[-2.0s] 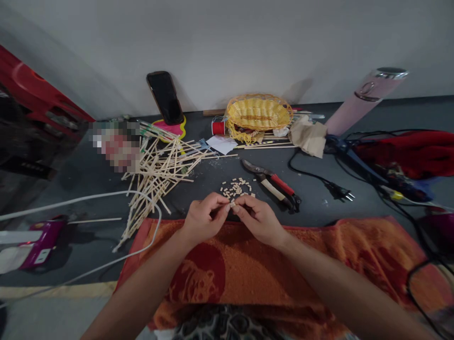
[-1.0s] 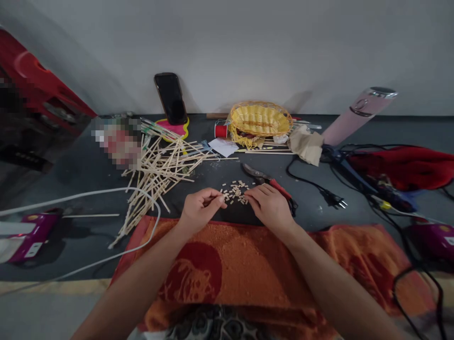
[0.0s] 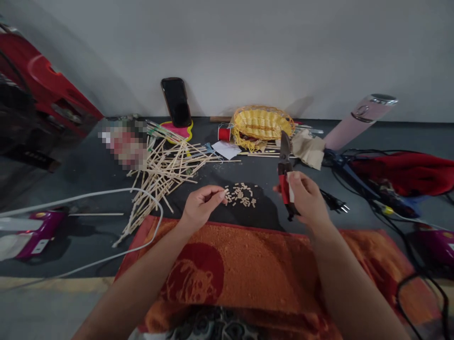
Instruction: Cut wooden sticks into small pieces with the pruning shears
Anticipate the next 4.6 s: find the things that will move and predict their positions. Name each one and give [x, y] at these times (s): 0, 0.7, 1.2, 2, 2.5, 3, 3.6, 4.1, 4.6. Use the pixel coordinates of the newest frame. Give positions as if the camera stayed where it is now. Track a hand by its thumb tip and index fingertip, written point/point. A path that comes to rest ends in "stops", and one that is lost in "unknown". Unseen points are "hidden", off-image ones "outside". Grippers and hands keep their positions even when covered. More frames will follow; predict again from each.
red-handled pruning shears: [285, 177] [253, 191] [248, 194] [249, 198] stops
left hand: [224, 193]/[226, 194] [216, 187]/[218, 187] [222, 193]/[225, 195] [226, 198]/[226, 200] [225, 199]/[224, 202] [223, 198]/[223, 203] stops
right hand: [289, 174]/[281, 178] [263, 207]/[252, 197] [256, 207]/[246, 200] [254, 209]/[246, 186] stops

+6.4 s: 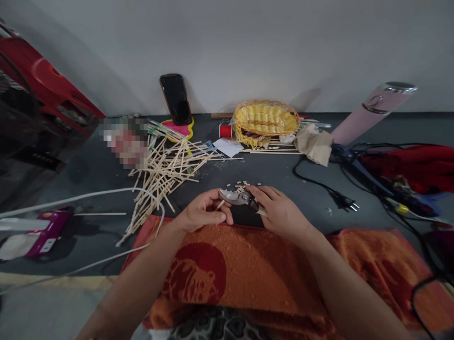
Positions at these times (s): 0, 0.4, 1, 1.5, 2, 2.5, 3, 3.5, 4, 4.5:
short wooden stick: [221, 204] [221, 200] [222, 195] stops
left hand: [227, 218]/[232, 204] [229, 208]/[231, 199] [223, 195]/[223, 200] [221, 194]/[221, 201] [224, 196]/[223, 203] [224, 193]/[223, 199] [224, 197]/[221, 206] [221, 192]/[223, 198] [221, 192]/[220, 204] [223, 196]/[222, 203]

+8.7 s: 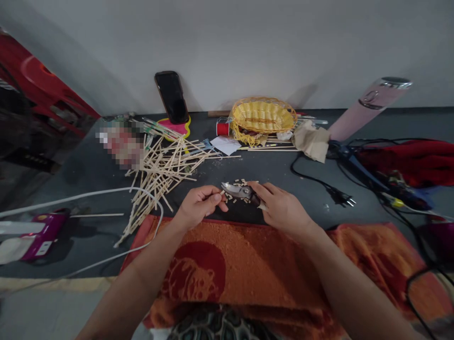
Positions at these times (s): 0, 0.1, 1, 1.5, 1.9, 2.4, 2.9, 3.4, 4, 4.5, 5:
red-handled pruning shears: [254, 195] [254, 195] [253, 196] [253, 197] [254, 196] [254, 197] [255, 198] [283, 178] [284, 183] stops
short wooden stick: [221, 194] [221, 193] [220, 193] [220, 196] [222, 192] [220, 195] [219, 199] [224, 197] [234, 208] [234, 209] [232, 202]
left hand: [223, 194]/[224, 200] [223, 193]/[225, 198] [221, 191]/[224, 197] [223, 196]/[223, 204] [223, 192]/[224, 195] [222, 195]/[223, 204] [221, 199]/[221, 210] [224, 196]/[228, 201] [229, 206]/[234, 206] [231, 206]/[232, 211] [230, 202]/[232, 204]
right hand: [261, 201]/[250, 184] [262, 202]/[250, 184] [262, 201]/[249, 184] [261, 202]/[247, 183] [261, 201]/[249, 184] [259, 203]/[247, 183] [262, 201]/[248, 184] [270, 186]/[280, 167] [240, 214]/[238, 220] [241, 213]/[236, 224] [245, 210]/[239, 215]

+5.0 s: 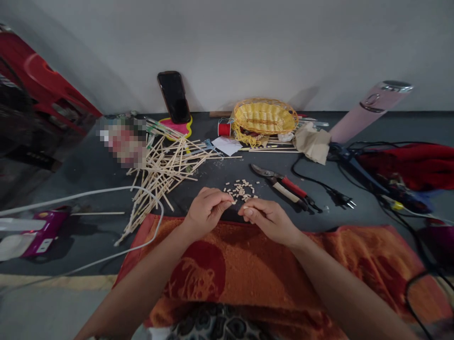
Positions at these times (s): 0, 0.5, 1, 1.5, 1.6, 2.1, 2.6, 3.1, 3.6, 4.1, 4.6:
red-handled pruning shears: [284, 184] [284, 184] [284, 184] [282, 180] [281, 172] [266, 187] [251, 190] stops
short wooden stick: [232, 202] [231, 207] [216, 201] [207, 194] [205, 193] [198, 187] stops
tiny wooden piece: hidden [239, 210] [234, 202] [230, 196] [229, 195] [222, 191] [218, 193] stops
left hand: [230, 203]/[232, 204] [237, 209]/[240, 208] [232, 202]/[232, 204] [228, 197]/[225, 198] [227, 197]/[224, 198] [220, 192]/[219, 191] [219, 193]/[216, 192] [220, 193]/[215, 190] [219, 192]/[216, 190] [219, 195]/[213, 189] [220, 194]/[210, 190]
right hand: [246, 210]/[239, 216] [243, 212]/[239, 224] [260, 194]/[255, 192] [279, 180]/[280, 184] [280, 178]/[280, 181] [263, 198]/[260, 192] [258, 203]/[251, 193] [257, 201]/[251, 198] stops

